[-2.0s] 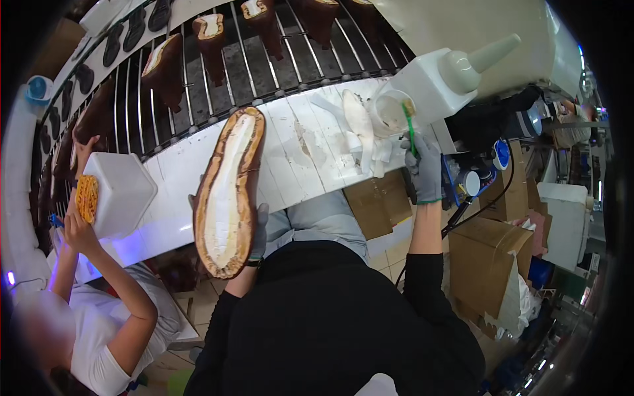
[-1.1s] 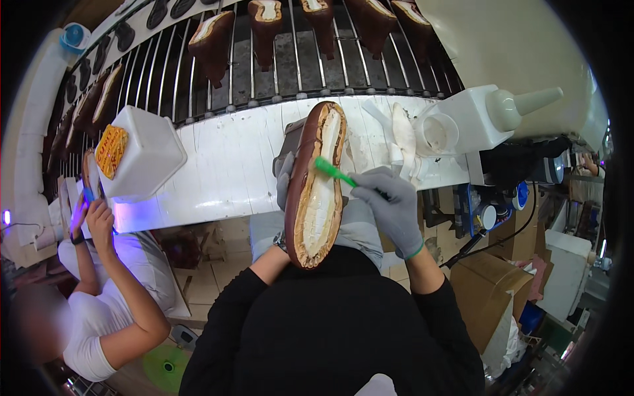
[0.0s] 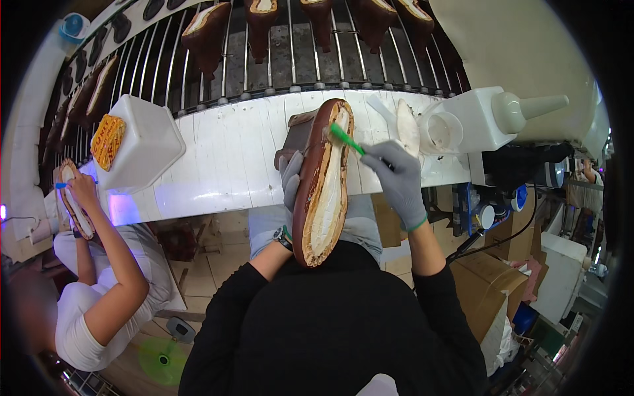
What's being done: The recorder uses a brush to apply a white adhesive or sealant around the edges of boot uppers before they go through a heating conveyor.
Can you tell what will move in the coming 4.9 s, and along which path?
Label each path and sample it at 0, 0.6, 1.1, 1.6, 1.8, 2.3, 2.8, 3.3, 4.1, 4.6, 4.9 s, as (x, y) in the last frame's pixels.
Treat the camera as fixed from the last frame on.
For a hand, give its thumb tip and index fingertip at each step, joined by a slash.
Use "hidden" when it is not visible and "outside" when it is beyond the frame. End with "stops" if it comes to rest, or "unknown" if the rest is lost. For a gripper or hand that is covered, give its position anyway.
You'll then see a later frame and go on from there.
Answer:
green-handled brush: (347, 140) (355, 111) (348, 154) (346, 156) (328, 224) (332, 196) (332, 213) (349, 166) (346, 125) (448, 140) (441, 139)
brown leather boot upper: (319, 182) (320, 181) (321, 181) (322, 178) (321, 178) (321, 177) (324, 174) (327, 169) (336, 120) (269, 109) (294, 166)
left hand: (300, 184)/(323, 172) (295, 177)/(319, 163) (296, 176)/(316, 157) (301, 174)/(314, 153) (301, 178)/(314, 154) (343, 200)/(310, 151) (343, 195)/(325, 144) (342, 207)/(338, 126) (323, 160)/(350, 114) (258, 134)/(264, 107) (256, 135)/(307, 139)
right hand: (366, 160)/(364, 150) (372, 129)/(371, 125) (369, 170)/(365, 164) (370, 174)/(364, 167) (361, 230)/(357, 220) (360, 209)/(357, 201) (362, 225)/(357, 208) (379, 188)/(372, 170) (402, 130)/(393, 117) (453, 157)/(458, 156) (446, 152)/(450, 150)

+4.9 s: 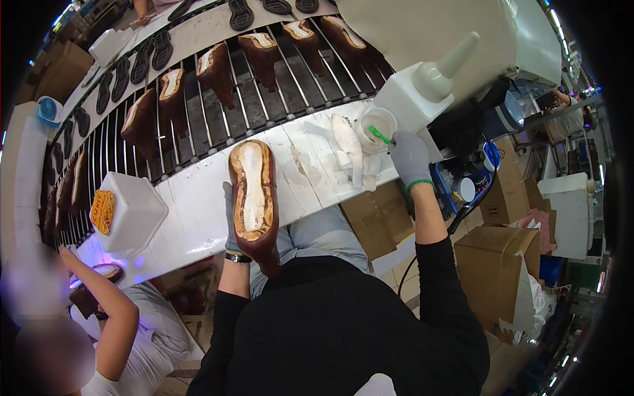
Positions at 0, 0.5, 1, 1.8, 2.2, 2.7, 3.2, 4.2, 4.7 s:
green-handled brush: (380, 136) (379, 123) (311, 152) (294, 140) (324, 224) (322, 212) (325, 220) (300, 204) (297, 170)
brown leather boot upper: (255, 203) (280, 199) (295, 187) (283, 193) (274, 192) (276, 197) (292, 216) (282, 236) (285, 210)
left hand: (218, 186)/(259, 177) (246, 177)/(275, 169) (265, 168)/(277, 149) (261, 173)/(270, 153) (242, 169)/(255, 152) (245, 161)/(264, 156) (270, 166)/(296, 171) (332, 224)/(325, 210) (258, 160)/(283, 163)
right hand: (389, 145)/(393, 141) (385, 139)/(375, 139) (341, 163)/(331, 150) (329, 139)/(319, 131) (348, 208)/(337, 203) (346, 202)/(332, 194) (345, 209)/(330, 198) (322, 189)/(303, 182) (330, 167)/(318, 160)

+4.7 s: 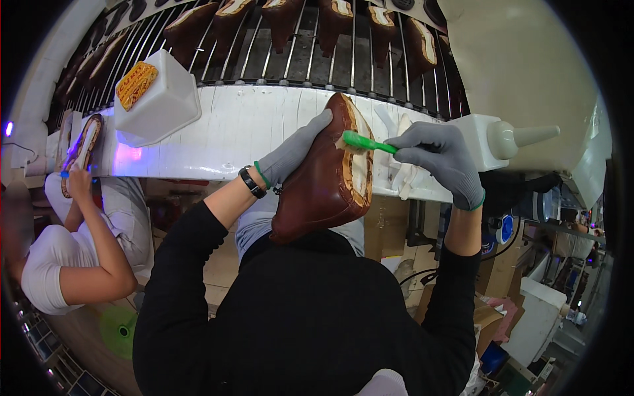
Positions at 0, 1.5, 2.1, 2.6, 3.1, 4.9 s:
green-handled brush: (368, 144) (453, 171) (363, 153) (325, 117) (277, 61) (383, 95)
brown leather boot upper: (327, 173) (290, 150) (244, 120) (225, 102) (126, 44) (139, 33)
left hand: (331, 114)/(346, 130) (302, 116)/(311, 108) (267, 169)/(227, 126) (218, 135)/(194, 110) (97, 70)/(87, 67) (338, 127)/(334, 105)
right hand: (400, 158)/(392, 145) (449, 171)/(439, 166) (366, 163)/(353, 163) (328, 122)/(315, 124) (279, 75)/(273, 82) (370, 106)/(365, 110)

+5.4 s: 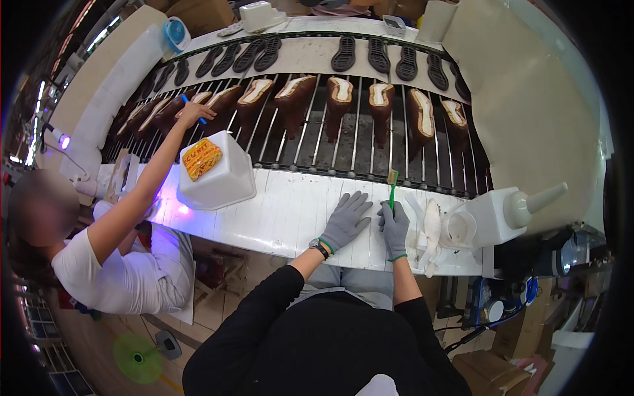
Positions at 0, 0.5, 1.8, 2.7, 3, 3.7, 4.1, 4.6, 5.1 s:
green-handled brush: (392, 189) hidden (395, 192) (397, 194) (398, 193) (401, 194) (403, 196) (404, 196) (405, 203)

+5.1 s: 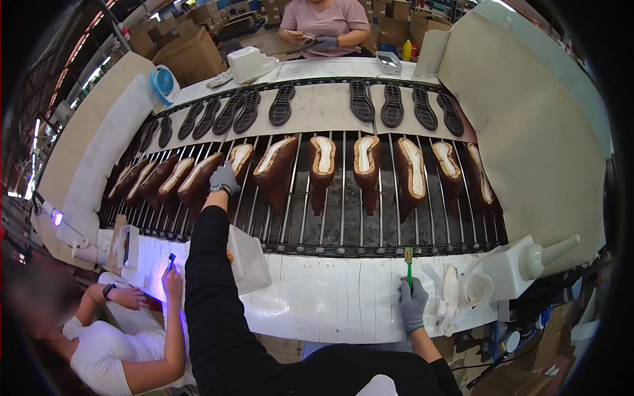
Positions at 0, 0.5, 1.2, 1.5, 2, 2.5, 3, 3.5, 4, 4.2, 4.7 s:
green-handled brush: (409, 269) (407, 267) (435, 268) (487, 293) (474, 289) (479, 297) (476, 292) (492, 286) (387, 363) (403, 332) (410, 294)
brown leather boot upper: (238, 164) (228, 157) (357, 322) (391, 330) (386, 326) (364, 351) (342, 340) (365, 354) (371, 352) (374, 352) (378, 356)
left hand: (239, 190)/(225, 164) (229, 151)/(216, 139) (336, 316)/(325, 296) (375, 328)/(375, 308) (368, 292)/(360, 281) (366, 340)/(359, 319) (348, 339)/(338, 325) (366, 350)/(352, 329) (368, 351)/(353, 328) (368, 353)/(353, 331) (391, 355)/(362, 347)
right hand: (404, 282)/(402, 282) (403, 280)/(402, 280) (435, 288)/(431, 279) (486, 309)/(489, 300) (479, 300)/(482, 300) (479, 309)/(478, 307) (480, 304)/(483, 301) (490, 299)/(485, 288) (402, 371)/(402, 359) (412, 350)/(411, 341) (419, 313)/(419, 307)

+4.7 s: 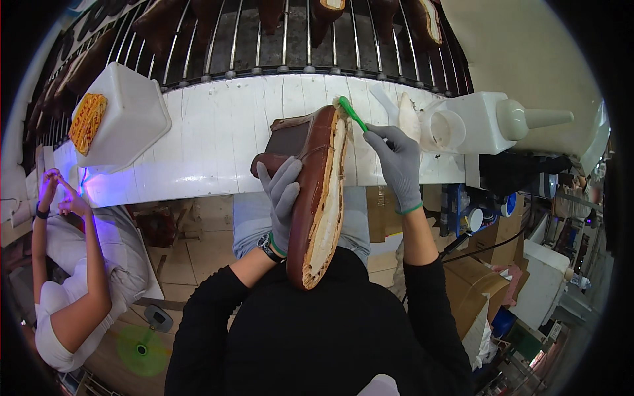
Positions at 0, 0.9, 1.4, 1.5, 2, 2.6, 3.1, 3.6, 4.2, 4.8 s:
green-handled brush: (353, 115) (337, 206) (340, 187) (320, 245) (326, 226) (345, 81) (332, 98) (445, 142) (450, 145) (346, 158)
brown leather boot upper: (313, 193) (311, 193) (308, 192) (308, 191) (307, 187) (328, 105) (324, 90) (314, 132) (318, 187) (328, 188)
left hand: (335, 202)/(288, 183) (329, 196)/(293, 177) (330, 191)/(298, 160) (329, 191)/(299, 158) (335, 202)/(323, 146) (300, 156)/(338, 112) (297, 129)/(332, 90) (288, 107)/(307, 109) (292, 153)/(321, 158) (303, 157)/(322, 162)
right hand: (368, 142)/(367, 135) (358, 222)/(354, 207) (364, 210)/(360, 193) (360, 239)/(354, 228) (361, 235)/(357, 216) (396, 109)/(393, 76) (396, 101)/(389, 84) (451, 158)/(455, 158) (453, 155)/(442, 147) (372, 172)/(368, 163)

